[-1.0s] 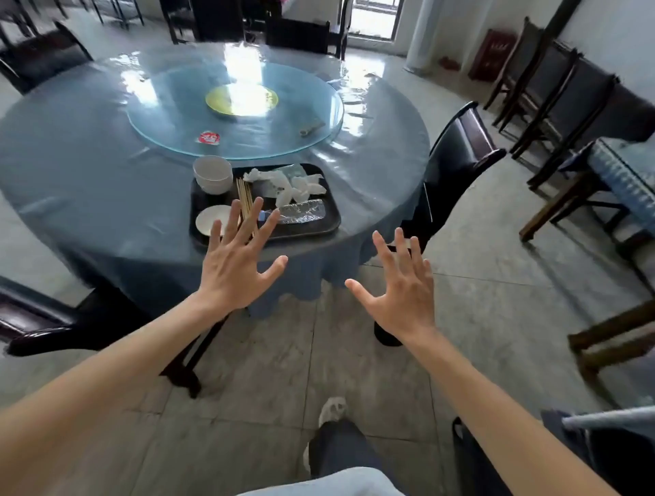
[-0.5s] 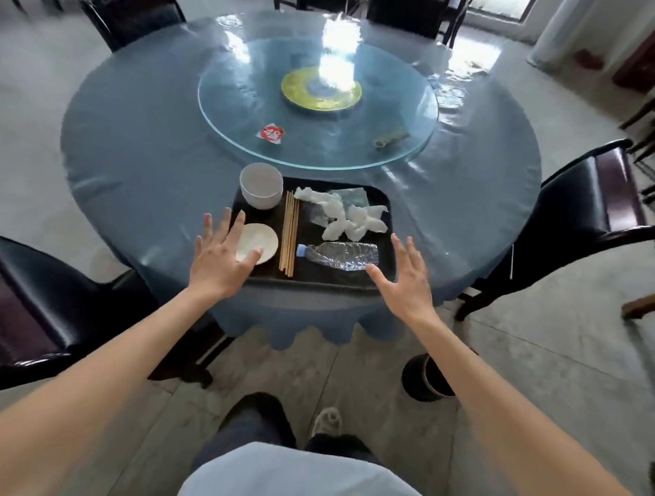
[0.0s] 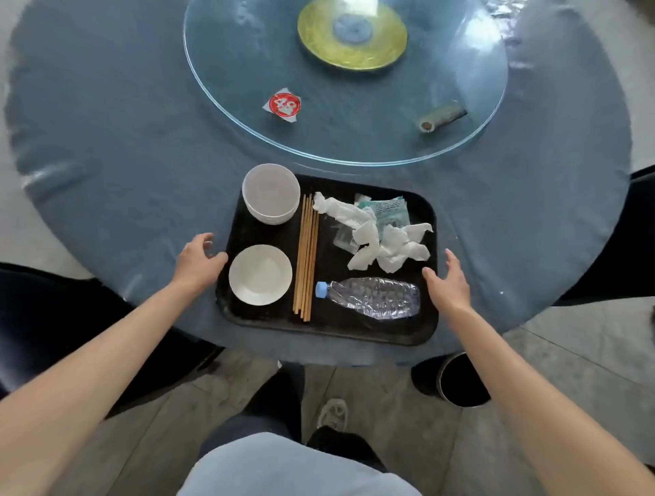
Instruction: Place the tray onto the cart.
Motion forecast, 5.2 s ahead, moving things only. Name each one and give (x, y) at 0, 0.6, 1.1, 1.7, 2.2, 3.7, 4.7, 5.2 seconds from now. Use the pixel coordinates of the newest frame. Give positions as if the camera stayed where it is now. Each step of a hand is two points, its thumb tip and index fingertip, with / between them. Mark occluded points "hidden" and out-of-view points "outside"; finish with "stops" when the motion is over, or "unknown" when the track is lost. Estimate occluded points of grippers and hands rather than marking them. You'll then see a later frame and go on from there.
black tray with dishes and trash: (329, 257) (330, 251) (341, 261) (470, 324) outside hidden outside outside
left hand: (223, 256)/(212, 237) (230, 259)/(230, 240) (233, 255)/(235, 233) (324, 281)/(338, 253) (472, 321)/(513, 304) outside outside outside
right hand: (425, 269)/(448, 250) (429, 277)/(435, 258) (451, 294)/(457, 273) (634, 410)/(653, 373) outside unknown

